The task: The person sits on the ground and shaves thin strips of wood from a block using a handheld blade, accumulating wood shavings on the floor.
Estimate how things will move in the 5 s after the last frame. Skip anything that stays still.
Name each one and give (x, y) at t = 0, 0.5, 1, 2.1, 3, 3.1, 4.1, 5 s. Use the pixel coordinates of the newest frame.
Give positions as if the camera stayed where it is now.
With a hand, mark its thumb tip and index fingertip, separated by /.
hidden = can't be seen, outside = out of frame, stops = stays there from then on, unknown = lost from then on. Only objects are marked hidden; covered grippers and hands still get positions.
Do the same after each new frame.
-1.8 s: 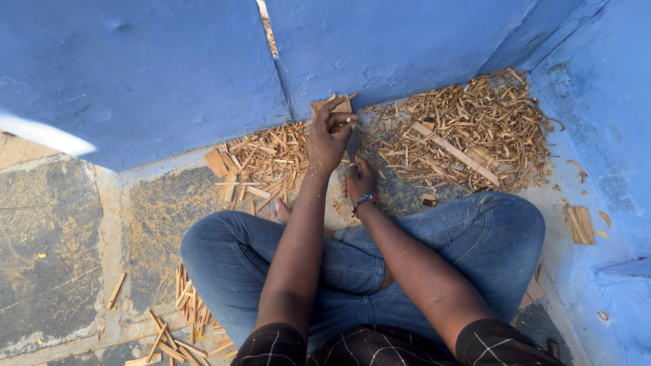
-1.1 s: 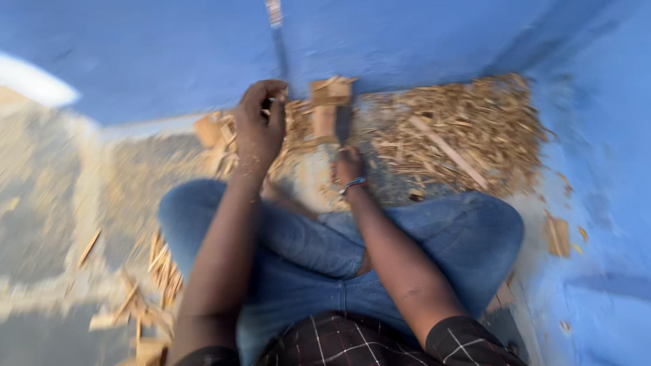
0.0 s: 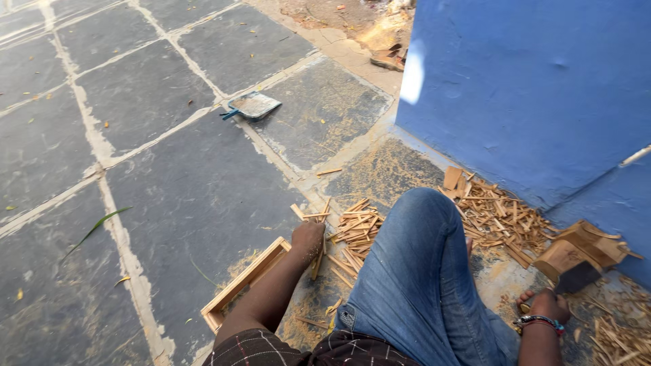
flat metal chisel: (572, 282) (575, 288) (564, 298) (557, 296) (561, 294) (562, 293) stops
left hand: (317, 235)/(318, 234) (330, 228)/(335, 205) (506, 171)/(512, 156) (482, 214)/(509, 214) (519, 196)/(534, 186) (519, 195)/(532, 184) (517, 187)/(528, 176) (511, 180)/(515, 178)
right hand: (552, 290)/(544, 293) (549, 286)/(550, 284) (533, 300)/(532, 301) (521, 294)/(523, 297) (523, 293)/(526, 297) (524, 293)/(527, 297) (526, 296)/(533, 299) (528, 294)/(532, 298)

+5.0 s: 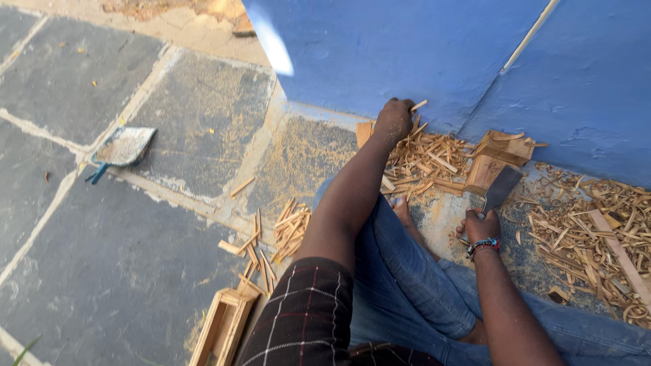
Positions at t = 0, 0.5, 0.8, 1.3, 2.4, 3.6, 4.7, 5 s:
short pale wooden stick: (418, 106) (434, 92) (445, 94) (444, 105) (448, 121) (418, 131) hidden hidden
left hand: (412, 112)/(415, 108) (433, 104)/(431, 97) (446, 101)/(445, 92) (444, 97)/(443, 85) (442, 108)/(447, 104) (413, 138)/(416, 136) (433, 146)/(438, 132) (434, 137)/(436, 132)

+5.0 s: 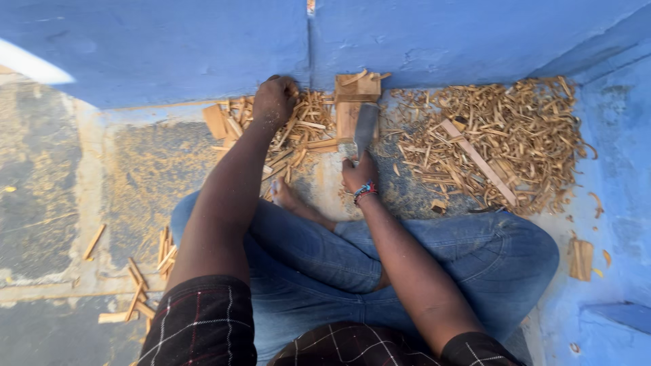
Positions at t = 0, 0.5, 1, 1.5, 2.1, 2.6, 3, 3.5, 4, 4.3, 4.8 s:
flat metal chisel: (364, 133) (368, 132) (374, 132) (372, 130) (372, 128) (371, 127) (375, 128) stops
narrow wooden strip: hidden (283, 92) (273, 85) (281, 87) (299, 94) (315, 101) (328, 107) (328, 100) (292, 84) (299, 94) (324, 103)
left hand: (294, 99)/(293, 93) (271, 72)/(274, 74) (270, 63)/(275, 77) (275, 62)/(278, 71) (297, 74)/(300, 82) (309, 88)/(314, 94) (311, 97)/(318, 97) (306, 92)/(315, 87) (279, 83)/(280, 76) (283, 82)/(289, 82) (320, 107)/(325, 94)
right hand: (343, 157)/(353, 157) (348, 159)/(355, 157) (356, 159)/(363, 155) (356, 157)/(361, 153) (357, 152)/(360, 151) (356, 150)/(359, 149) (363, 148)/(365, 152) (362, 151)/(366, 154) stops

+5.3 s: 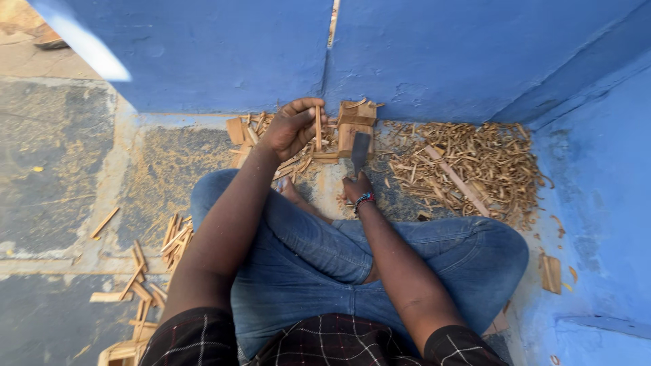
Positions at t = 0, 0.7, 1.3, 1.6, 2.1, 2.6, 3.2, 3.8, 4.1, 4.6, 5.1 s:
flat metal chisel: (359, 156) (358, 157) (357, 157) (362, 156) (372, 164) (366, 168) (361, 173) (359, 172) (357, 159) (356, 149) (382, 153)
narrow wooden strip: (318, 128) (319, 132) (339, 147) (353, 147) (351, 136) (354, 135) stops
left hand: (311, 109)/(320, 104) (311, 111)/(316, 103) (336, 137)/(343, 127) (343, 126)/(349, 122) (348, 151)/(350, 149) (349, 148)/(356, 144) (350, 150)/(355, 144) (349, 150)/(356, 144) (350, 150)/(357, 140) (347, 153)/(351, 132) (357, 150)/(362, 143)
right hand: (343, 177)/(350, 177) (342, 177)/(349, 177) (341, 179)/(349, 180) (351, 174)/(350, 178) (360, 182)/(361, 180) (358, 186)/(357, 185) (356, 194)/(364, 183) (357, 190)/(362, 183) (356, 175)/(361, 169) (354, 164)/(358, 159) (373, 170)/(378, 167)

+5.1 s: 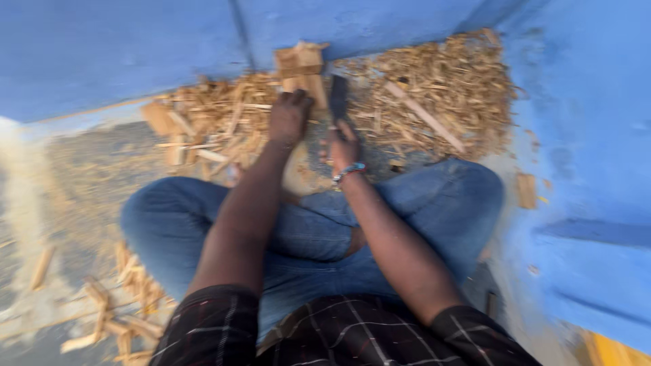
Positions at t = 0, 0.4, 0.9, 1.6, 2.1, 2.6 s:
flat metal chisel: (338, 104) (324, 107) (322, 116) (310, 133) (309, 127) (307, 123)
left hand: (307, 110)/(311, 99) (306, 107)/(309, 102) (299, 108)/(304, 97) (306, 128)/(318, 140) (306, 123)/(310, 138) (307, 126)/(317, 143)
right hand: (331, 128)/(337, 120) (322, 131)/(329, 120) (322, 140)/(326, 128) (319, 162)/(320, 143) (317, 158)/(314, 139) (315, 152)/(314, 135)

